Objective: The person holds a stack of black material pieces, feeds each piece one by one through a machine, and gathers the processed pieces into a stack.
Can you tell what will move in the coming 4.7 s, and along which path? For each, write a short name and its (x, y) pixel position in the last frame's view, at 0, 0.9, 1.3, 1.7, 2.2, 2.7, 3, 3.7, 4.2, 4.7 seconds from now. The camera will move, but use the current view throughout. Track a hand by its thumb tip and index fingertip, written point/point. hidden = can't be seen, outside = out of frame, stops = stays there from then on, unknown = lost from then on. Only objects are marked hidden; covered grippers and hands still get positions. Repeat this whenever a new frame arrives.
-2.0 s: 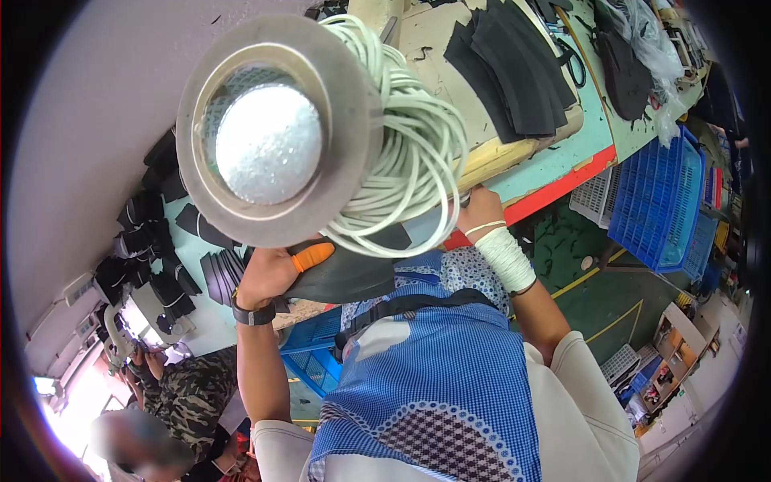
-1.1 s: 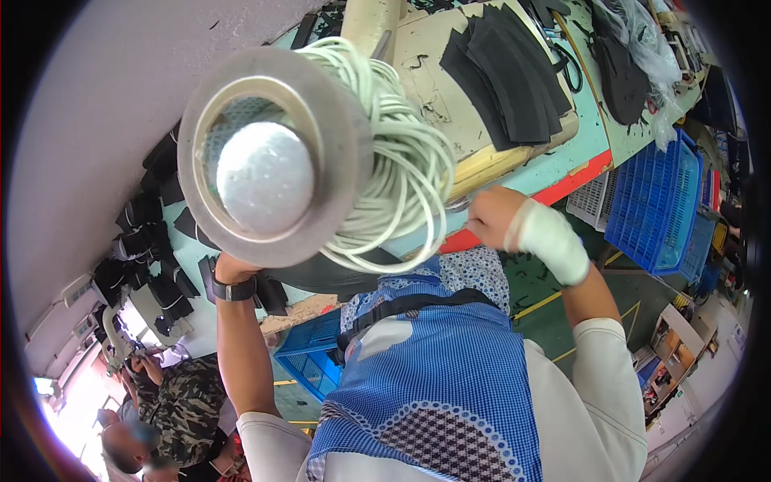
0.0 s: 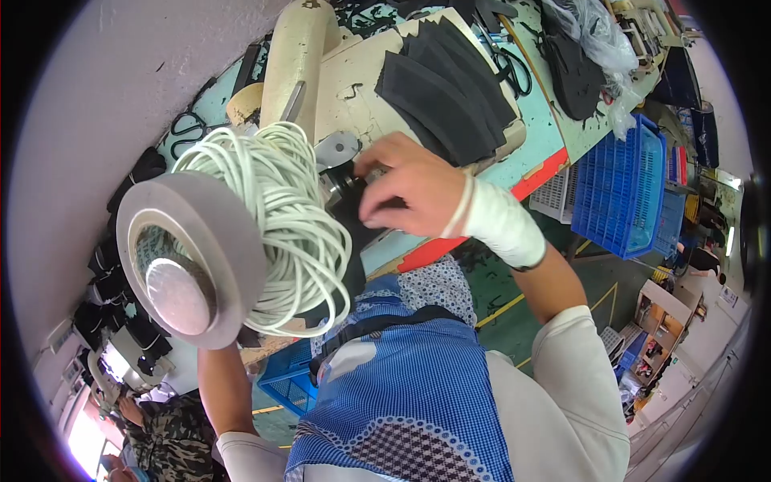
stack of curved black pieces: (446, 90) (446, 90) (446, 90) (446, 90) (446, 90) (446, 90) (446, 90) (446, 90) (446, 90) (426, 84)
thin stack of black pieces: (349, 268) hidden hidden (349, 288) (336, 292) (334, 295) (339, 299) (347, 290) hidden hidden
left hand: (254, 267)/(254, 252) (281, 272)/(280, 251) (265, 267)/(265, 248) (263, 268)/(262, 248) (267, 261)/(268, 239) (318, 316)/(313, 302) (322, 320)/(320, 308) (278, 262)/(278, 238) (277, 281)/(278, 278) (416, 230)/(425, 205)
right hand: (374, 219)/(369, 211) (376, 188)/(374, 178) (377, 207)/(368, 176) (431, 158)/(433, 137) (417, 173)/(418, 141) (419, 212)/(422, 191) (381, 311)/(388, 302) (399, 199)/(400, 190) (434, 183)/(432, 172) (416, 121)/(480, 35)

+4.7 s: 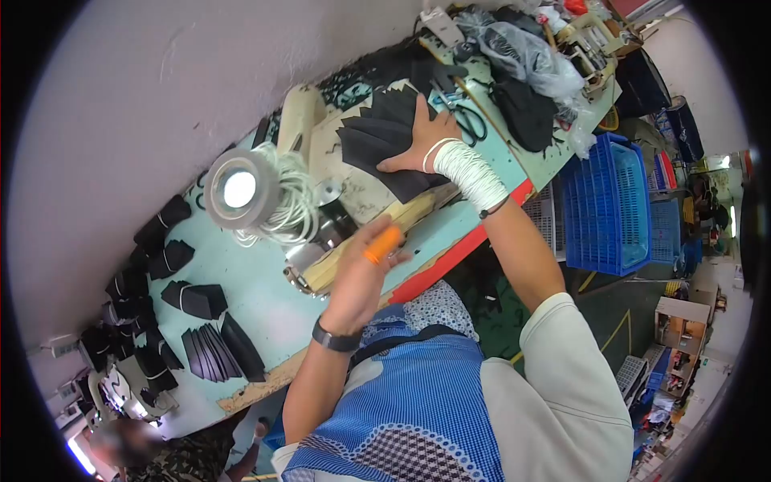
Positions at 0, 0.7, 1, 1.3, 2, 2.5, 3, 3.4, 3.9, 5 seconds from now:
stack of curved black pieces: (392, 139) (507, 168) (511, 188) (460, 151) hidden hidden hidden hidden hidden hidden
thick stack of curved black pieces: (222, 351) (222, 351) (222, 351) (222, 351) (223, 351) (264, 340) (253, 353) (233, 369) (243, 401) (476, 161)
left hand: (384, 230)/(394, 220) (531, 177)/(508, 161) (527, 174)/(516, 181) (488, 227)/(465, 224) (227, 371)/(208, 372) (237, 358)/(227, 351) (221, 365)/(222, 353) (202, 395)/(192, 349) (214, 411)/(200, 384) (337, 356)/(326, 327)
right hand: (386, 166)/(426, 95) (510, 222)/(521, 160) (507, 204)/(499, 185) (461, 161)/(470, 149) (448, 237)/(451, 237) (254, 345)/(260, 329) (239, 337)/(248, 328) (207, 377)/(214, 372) (217, 390)/(218, 393) (436, 257)/(416, 237)

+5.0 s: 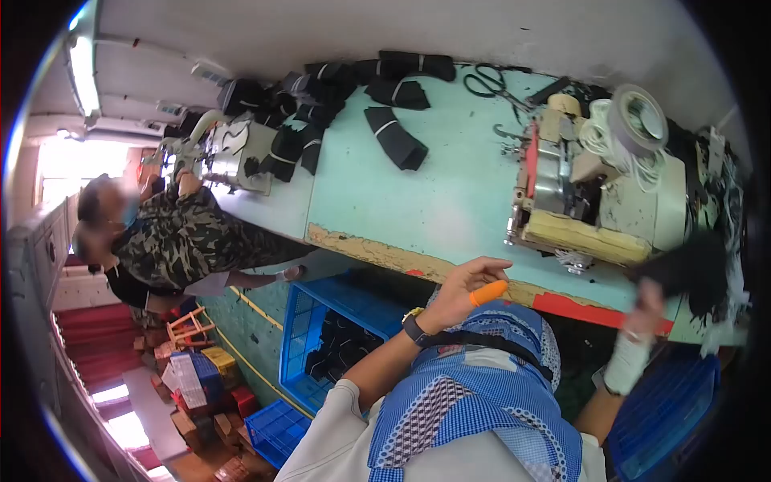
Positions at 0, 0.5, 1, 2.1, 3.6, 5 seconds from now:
thick stack of curved black pieces: (684, 268) (594, 261) (602, 219) (552, 232) (572, 232) (585, 230)
left hand: (501, 291)/(510, 263) (527, 274)/(545, 237) (545, 213)/(563, 186) (512, 191)/(512, 196) (545, 196)/(544, 200) (553, 197)/(546, 201)
right hand: (621, 300)/(618, 272) (530, 321)/(485, 303) (549, 299)/(531, 268) (542, 249)/(524, 250) (545, 256)/(541, 246) (551, 262)/(551, 250)

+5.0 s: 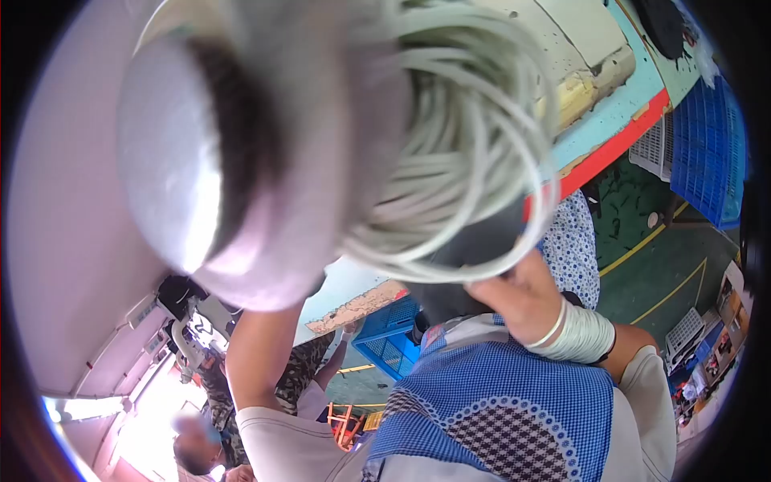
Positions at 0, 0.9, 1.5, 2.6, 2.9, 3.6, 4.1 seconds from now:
thick stack of curved black pieces: (460, 265) (449, 272) (452, 277) (472, 262) (484, 256) (507, 251) (502, 239)
left hand: (408, 183)/(410, 185) (402, 182)/(412, 180) (413, 194)/(412, 190) (407, 197)/(412, 205) (384, 192)/(389, 204) (404, 195)/(418, 212) (396, 190)/(401, 183)
right hand: (470, 276)/(460, 256) (467, 288)/(454, 251) (475, 281)/(468, 235) (484, 284)/(477, 241) (490, 265)/(487, 217) (494, 291)/(484, 241) (495, 270)/(479, 231)

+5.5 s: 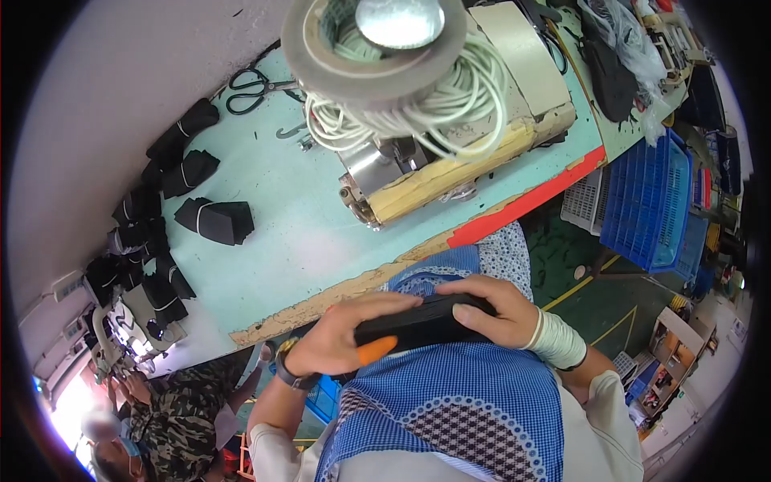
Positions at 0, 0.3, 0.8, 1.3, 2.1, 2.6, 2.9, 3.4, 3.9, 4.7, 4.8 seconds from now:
thick stack of curved black pieces: (422, 323) (415, 267) hidden hidden (393, 236) (411, 260) (423, 276) (438, 286) (338, 277) hidden hidden
left hand: (402, 345)/(419, 297) (388, 263)/(388, 253) (327, 201)/(330, 190) (325, 219)/(327, 206) (317, 219)/(316, 213) (328, 199)/(325, 197) (317, 237)/(324, 240) (407, 306)/(401, 285) (281, 214)/(286, 189) (326, 200)/(329, 181) (329, 206)/(331, 188)
right hand: (457, 316)/(445, 291) (465, 279)/(460, 228) (433, 140)/(430, 122) (437, 147)/(438, 132) (451, 172)/(448, 162) (452, 159)/(450, 152) (519, 72)/(523, 63) (504, 71)/(504, 21) (480, 152)/(469, 119) (498, 165)/(487, 153) (464, 165)/(457, 156)

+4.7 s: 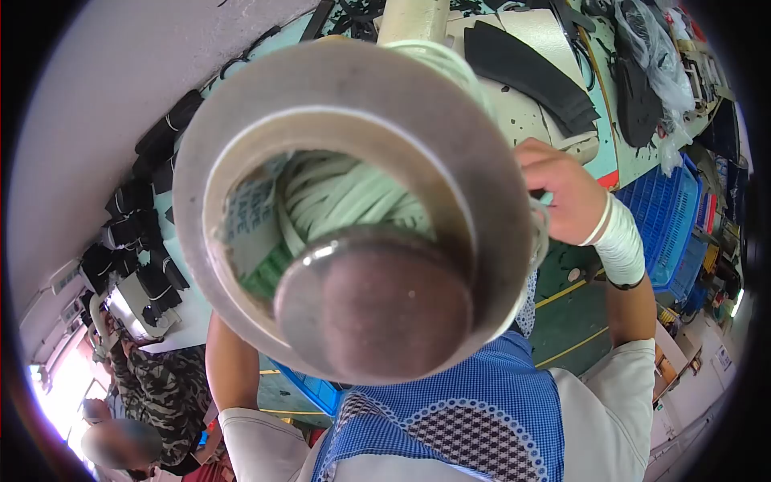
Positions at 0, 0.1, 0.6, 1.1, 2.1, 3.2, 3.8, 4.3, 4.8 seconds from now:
thick stack of curved black pieces: hidden hidden hidden (404, 262) (417, 302) (392, 308) (351, 266) (380, 288) (380, 269)
curved black piece: hidden hidden hidden (435, 178) (555, 80) hidden hidden hidden hidden
curved black piece: hidden hidden hidden hidden hidden hidden hidden (545, 75) (555, 90)
round metal machine knob: (373, 307) (373, 307) (373, 307) (373, 307) (373, 307) (234, 182) (388, 166) stops
left hand: (316, 226)/(320, 203) (319, 229)/(323, 208) (311, 244)/(309, 230) (308, 245)/(304, 238) (322, 259)/(317, 266) (359, 279)/(358, 277) (328, 227)/(335, 228) (294, 223)/(296, 186) (291, 228)/(293, 200)
right hand: (506, 211)/(496, 195) (468, 212)/(462, 201) (464, 198)/(458, 186) (438, 189)/(437, 156) (577, 130)/(590, 112) (340, 280)/(319, 192) (550, 148)/(528, 91) (584, 132)/(592, 114) (525, 231)/(519, 224)

